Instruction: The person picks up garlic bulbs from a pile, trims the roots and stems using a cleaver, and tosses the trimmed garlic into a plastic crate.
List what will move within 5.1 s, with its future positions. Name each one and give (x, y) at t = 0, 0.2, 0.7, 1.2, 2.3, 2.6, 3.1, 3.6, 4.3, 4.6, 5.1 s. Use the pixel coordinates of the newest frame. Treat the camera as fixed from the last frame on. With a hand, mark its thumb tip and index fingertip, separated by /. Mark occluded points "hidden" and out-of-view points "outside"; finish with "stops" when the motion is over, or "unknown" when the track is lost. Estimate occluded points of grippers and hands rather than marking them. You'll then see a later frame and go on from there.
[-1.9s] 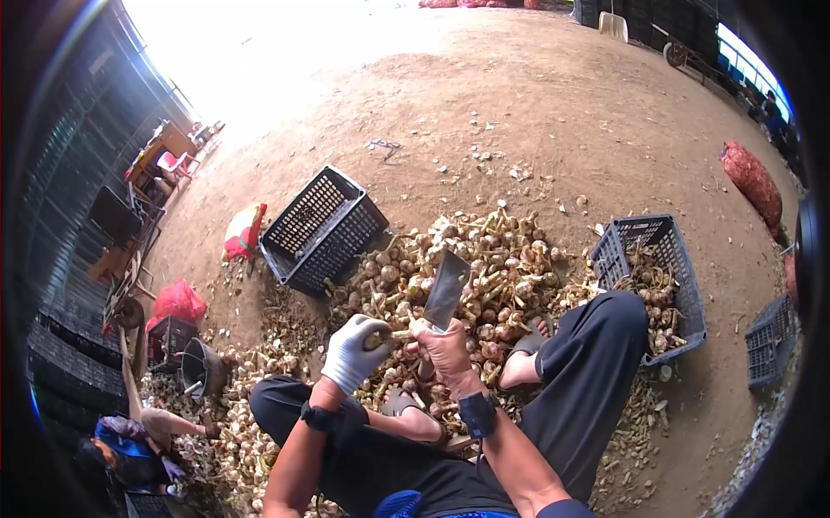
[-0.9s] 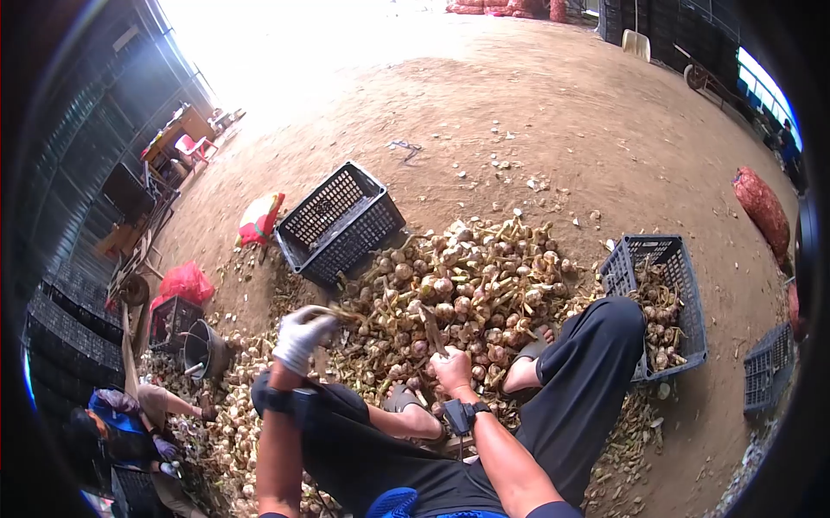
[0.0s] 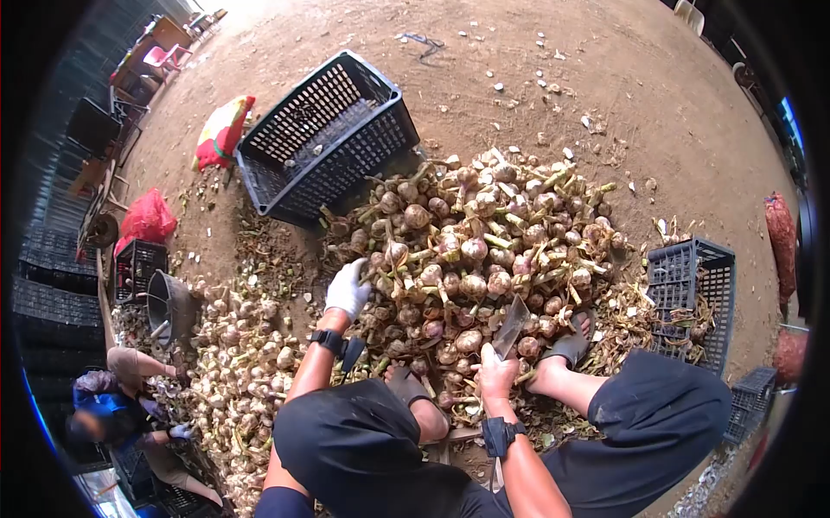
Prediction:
steel cleaver: (511, 328) (513, 329) (498, 318) (406, 415) (439, 403) (507, 323) (542, 348) (462, 400) (511, 326) (505, 322) (515, 332)
garlic bulb: hidden (370, 260) (348, 266) (371, 405) (416, 395) (463, 424) (439, 435) (389, 403) (153, 374) hidden hidden
left hand: (367, 283)/(364, 259) (372, 271)/(370, 248) (344, 279)/(351, 257) (371, 441)/(383, 372) (442, 422)/(426, 388) (500, 446)/(485, 401) (468, 447)/(469, 398) (412, 403)/(408, 388) (163, 373)/(156, 368) (265, 317)/(256, 302) (360, 234)/(355, 222)
right hand: (488, 343)/(485, 350) (489, 346)/(484, 351) (470, 340)/(466, 339) (415, 435)/(442, 410) (452, 396)/(463, 391) (497, 348)/(499, 353) (479, 396)/(468, 393) (445, 413)/(459, 407) (491, 352)/(484, 357) (485, 342)/(482, 344) (492, 345)/(489, 356)

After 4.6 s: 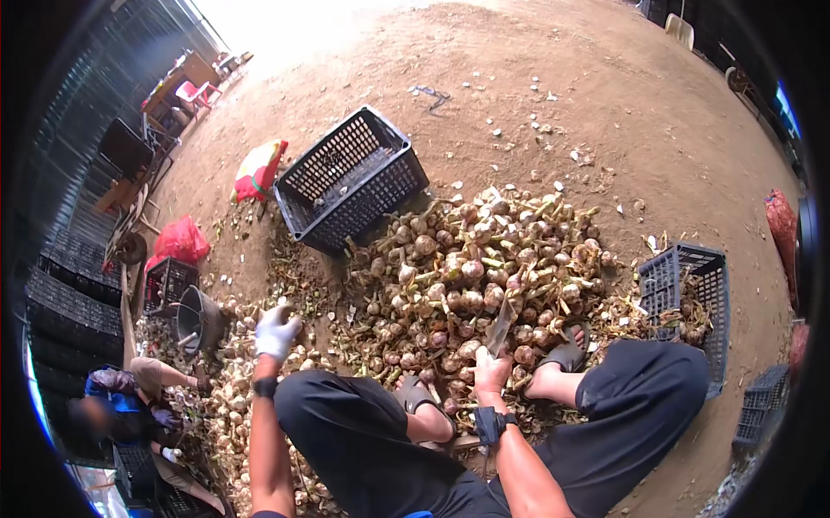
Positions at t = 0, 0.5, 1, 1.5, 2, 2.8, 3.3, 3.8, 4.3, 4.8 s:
steel cleaver: (499, 329) (510, 340) (505, 333) (472, 302) (508, 312) (409, 380) (428, 368) (453, 376) (476, 326) (452, 383)
large garlic bulb: hidden (373, 263) (370, 284) (346, 275) (428, 343) (400, 346) (409, 356) (438, 353) (435, 368) (438, 354)
left hand: (296, 318)/(289, 307) (379, 261)/(375, 252) (378, 287)/(363, 275) (368, 273)/(371, 266) (432, 380)/(427, 316) (422, 388)/(405, 323) (429, 390)/(417, 346) (466, 392)/(446, 336) (459, 391)/(441, 341) (459, 388)/(443, 337)
right hand: (482, 346)/(480, 350) (491, 352)/(488, 362) (483, 346)/(481, 353) (433, 326)/(438, 327) (450, 365)/(441, 345) (425, 382)/(445, 374) (446, 361)/(458, 361) (461, 376)/(479, 371) (483, 342)/(496, 345) (463, 379)/(478, 374)

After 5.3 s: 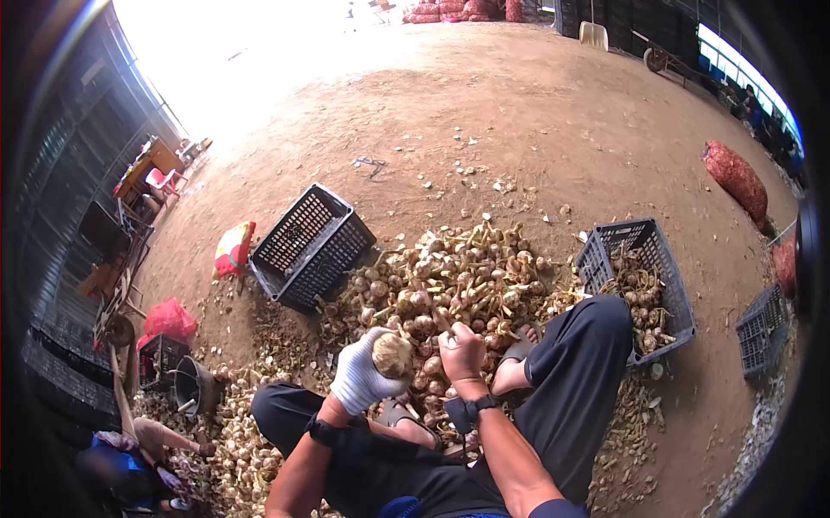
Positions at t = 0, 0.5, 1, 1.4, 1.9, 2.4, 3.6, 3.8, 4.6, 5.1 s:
steel cleaver: (444, 322) (398, 354) (439, 316) (422, 312) (441, 301) (413, 367) (455, 349) (455, 346) (363, 343) (370, 367)
large garlic bulb: (392, 354) (381, 334) (385, 344) (376, 336) (360, 346) (333, 347) hidden hidden hidden hidden
garlic bulb: hidden hidden hidden hidden hidden hidden (366, 318) (366, 315) (326, 325) (358, 346)
left hand: (411, 377)/(392, 339) (400, 361)/(383, 324) (405, 363)/(388, 324) (390, 363)/(380, 315) (379, 348)/(377, 331) (357, 340)/(356, 338) (368, 329)/(372, 306) (368, 322)/(365, 304) (345, 347)/(337, 317) (379, 371)/(365, 336)
right hand: (441, 334)/(450, 333) (404, 352)/(417, 346) (435, 332)/(440, 333) (400, 341)/(394, 343) (409, 329)/(408, 330) (409, 378)/(415, 376) (444, 364)/(443, 376) (442, 363)/(442, 375) (372, 358)/(383, 352) (382, 363)/(392, 362)

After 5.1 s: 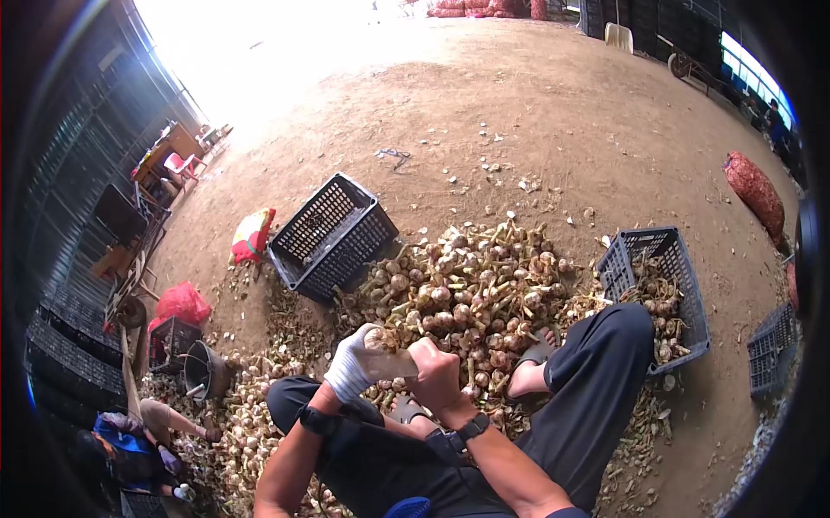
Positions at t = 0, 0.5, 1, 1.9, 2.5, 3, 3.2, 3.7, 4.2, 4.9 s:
steel cleaver: (390, 364) (408, 361) (450, 322) (418, 344) (464, 341) (477, 341) (486, 347) (481, 343) (443, 305) (446, 295)
garlic bulb: (380, 342) (392, 346) (416, 353) (369, 350) (245, 351) hidden hidden hidden hidden hidden
green-stemmed garlic bulb: hidden hidden hidden hidden hidden hidden (370, 335) (370, 336) (333, 303) (398, 337)
left hand: (400, 368)/(387, 332) (414, 365)/(396, 339) (435, 368)/(429, 345) (390, 346)/(385, 344) (266, 338)/(263, 342) (332, 357)/(327, 347) (374, 342)/(370, 326) (374, 330)/(373, 330) (321, 285)/(300, 256) (407, 349)/(398, 314)
right hand: (404, 360)/(414, 360) (422, 362)/(427, 356) (445, 339)/(449, 344) (410, 348)/(418, 348) (457, 362)/(458, 366) (464, 360)/(463, 369) (471, 362)/(468, 374) (465, 359)/(461, 370) (414, 328)/(411, 324) (414, 320)/(407, 327)

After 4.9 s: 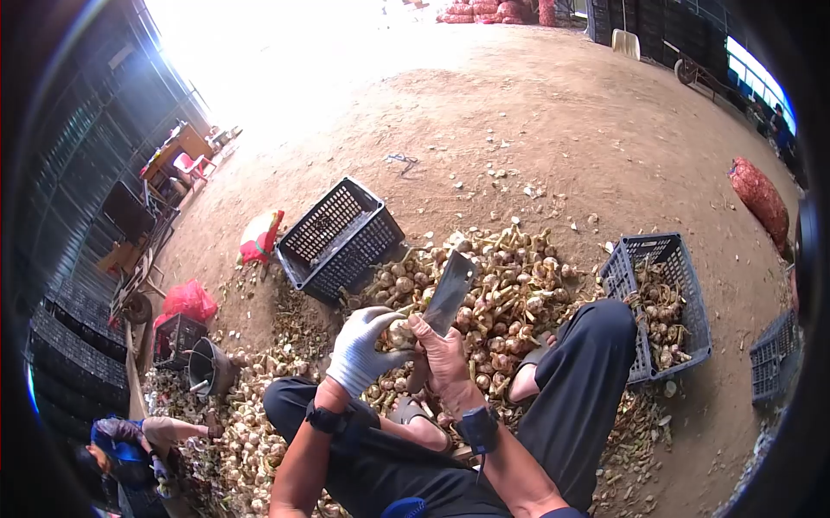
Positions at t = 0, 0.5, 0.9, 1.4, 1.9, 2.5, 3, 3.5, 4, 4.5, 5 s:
steel cleaver: (447, 295) (385, 355) (391, 356) (444, 341) (445, 315) (442, 319) (437, 364) (473, 336) (466, 351) (473, 350) (451, 331)
green-stemmed garlic bulb: (399, 334) (381, 333) (384, 336) (397, 345) (393, 335) (374, 345) (356, 339) (224, 372) hidden hidden hidden
left hand: (408, 347)/(400, 312) (396, 358)/(387, 322) (401, 356)/(394, 332) (413, 360)/(408, 344) (407, 344)/(408, 320) (393, 345)/(388, 336) (374, 335)/(371, 331) (237, 374)/(231, 370) (352, 322)/(350, 309) (358, 332)/(354, 320) (348, 316)/(347, 310)
right hand: (416, 319)/(409, 325) (396, 357)/(410, 348) (403, 355)/(412, 348) (454, 339)/(456, 345) (419, 341)/(408, 345) (423, 341)/(425, 336) (434, 381)/(438, 380) (462, 356)/(462, 362) (458, 364)/(460, 371) (459, 363)/(459, 370) (440, 347)/(440, 352)

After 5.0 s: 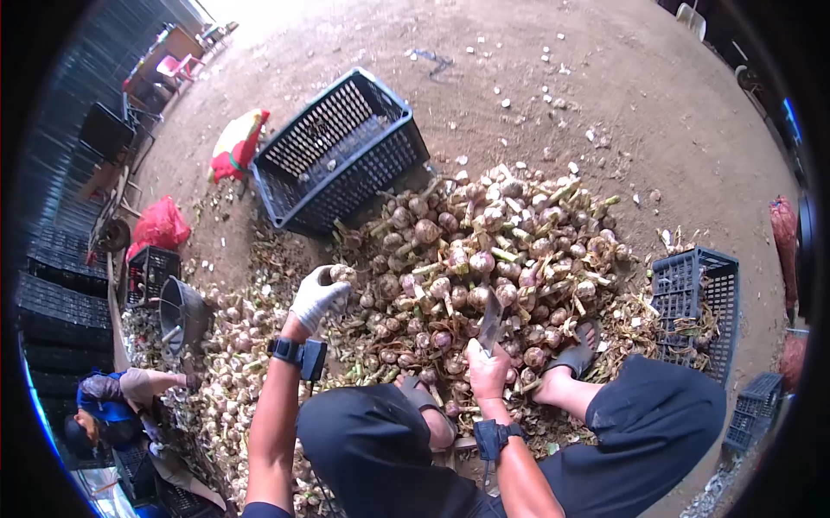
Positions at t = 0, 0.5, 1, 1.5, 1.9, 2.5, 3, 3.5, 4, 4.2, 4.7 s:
steel cleaver: (490, 321) (399, 416) (417, 414) (487, 345) (527, 352) (582, 373) (471, 365) (508, 331) (495, 334) (500, 334) (502, 331)
garlic bulb: (340, 276) (370, 389) (400, 389) (443, 437) (456, 444) (432, 427) (389, 413) (184, 364) hidden hidden hidden
garlic bulb: hidden hidden hidden hidden hidden hidden hidden hidden (353, 236) (354, 238) (355, 255)
left hand: (348, 286)/(346, 272) (390, 416)/(383, 376) (412, 412)/(404, 383) (461, 452)/(448, 415) (481, 466)/(479, 411) (466, 428)/(466, 410) (429, 416)/(425, 402) (204, 366)/(193, 358) (343, 265)/(344, 246) (348, 244)/(356, 229) (359, 264)/(353, 254)
right hand: (473, 343)/(471, 348) (417, 426)/(437, 408) (445, 416)/(458, 405) (491, 365)/(495, 364) (483, 388)/(475, 391) (514, 425)/(512, 417) (467, 384)/(474, 384) (494, 359)/(497, 363) (486, 351)/(490, 361) (483, 347)/(485, 354) (485, 343)/(485, 350)

